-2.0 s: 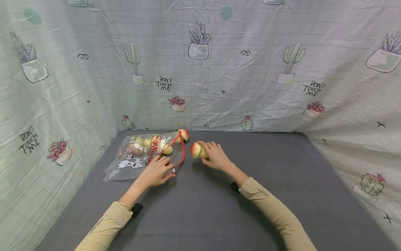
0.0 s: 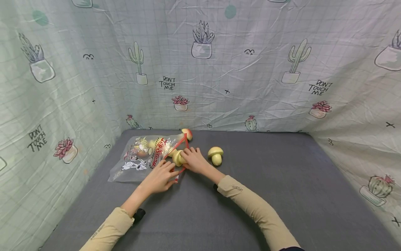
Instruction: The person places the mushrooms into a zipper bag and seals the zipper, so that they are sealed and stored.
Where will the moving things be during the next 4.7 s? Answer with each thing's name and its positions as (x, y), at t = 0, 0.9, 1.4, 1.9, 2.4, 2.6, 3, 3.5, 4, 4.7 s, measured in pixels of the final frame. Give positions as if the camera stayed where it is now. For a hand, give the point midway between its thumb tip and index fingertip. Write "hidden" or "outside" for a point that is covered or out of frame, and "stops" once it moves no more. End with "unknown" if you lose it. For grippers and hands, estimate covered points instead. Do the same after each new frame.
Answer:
yellow toy mushroom with reddish cap: (179, 158) (176, 159) (174, 157) (174, 156) (172, 155) (172, 154) (171, 153) (170, 151) stops
left hand: (177, 179) (177, 180) (176, 180) (177, 179) (174, 179) (174, 179) (171, 176) stops
right hand: (180, 161) (179, 164) (178, 166) (177, 166) (175, 168) (174, 168) stops

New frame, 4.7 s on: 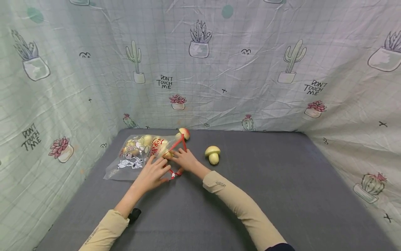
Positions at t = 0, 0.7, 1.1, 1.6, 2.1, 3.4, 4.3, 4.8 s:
right hand: (169, 165) (181, 160) (186, 162) (196, 161) (204, 160) (207, 158) stops

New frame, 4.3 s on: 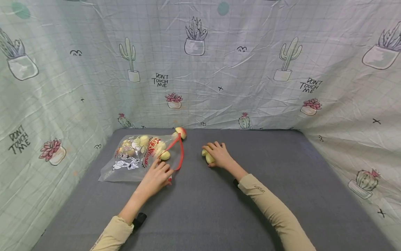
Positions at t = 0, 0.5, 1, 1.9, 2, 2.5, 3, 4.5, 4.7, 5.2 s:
yellow toy mushroom with reddish cap: (208, 155) (209, 154) (208, 155) (207, 155) (206, 156) (202, 157) (198, 157) (177, 158) stops
right hand: (204, 157) (205, 157) (206, 155) (206, 156) (205, 156) (201, 157) (196, 157) (177, 157) stops

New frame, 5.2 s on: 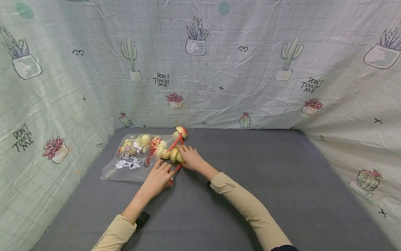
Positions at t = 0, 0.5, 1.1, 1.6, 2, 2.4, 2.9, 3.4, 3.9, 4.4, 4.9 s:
yellow toy mushroom with reddish cap: (177, 155) (176, 152) (175, 148) (174, 149) (173, 152) (170, 152) (168, 152) (167, 152) (164, 151) (161, 150) (158, 149)
left hand: (170, 181) (170, 181) (171, 180) (170, 179) (171, 179) (171, 179) (172, 179) (172, 177) (171, 176) (166, 173) (161, 172)
right hand: (177, 154) (178, 152) (178, 150) (177, 152) (175, 154) (172, 157) (172, 158) (172, 160) (170, 164) (168, 164) (166, 164)

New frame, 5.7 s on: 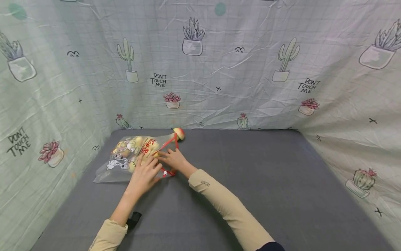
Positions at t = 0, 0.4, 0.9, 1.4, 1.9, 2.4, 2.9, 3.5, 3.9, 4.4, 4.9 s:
yellow toy mushroom with reddish cap: (178, 134) (178, 134) (178, 134) (178, 134) (178, 134) (176, 133) (177, 133) (179, 138) (182, 142) (186, 143) (187, 144)
right hand: (161, 165) (161, 166) (163, 164) (176, 152) (181, 142) (175, 136) (174, 138) (175, 141) (179, 143) (183, 144) (183, 145)

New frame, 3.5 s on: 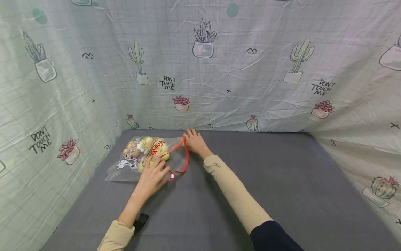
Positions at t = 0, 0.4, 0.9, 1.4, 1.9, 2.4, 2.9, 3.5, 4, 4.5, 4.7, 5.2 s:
yellow toy mushroom with reddish cap: (188, 139) (191, 143) (194, 145) (196, 145) (198, 147) (198, 149) (197, 152) (194, 154) (188, 156) (180, 158) (178, 159) (175, 159)
left hand: (165, 176) (166, 176) (166, 176) (167, 177) (170, 180) stops
right hand: (183, 143) (188, 145) (191, 146) (192, 146) (193, 148) (194, 150) (193, 154) (192, 157) (186, 159) (180, 161) (179, 161) (176, 162)

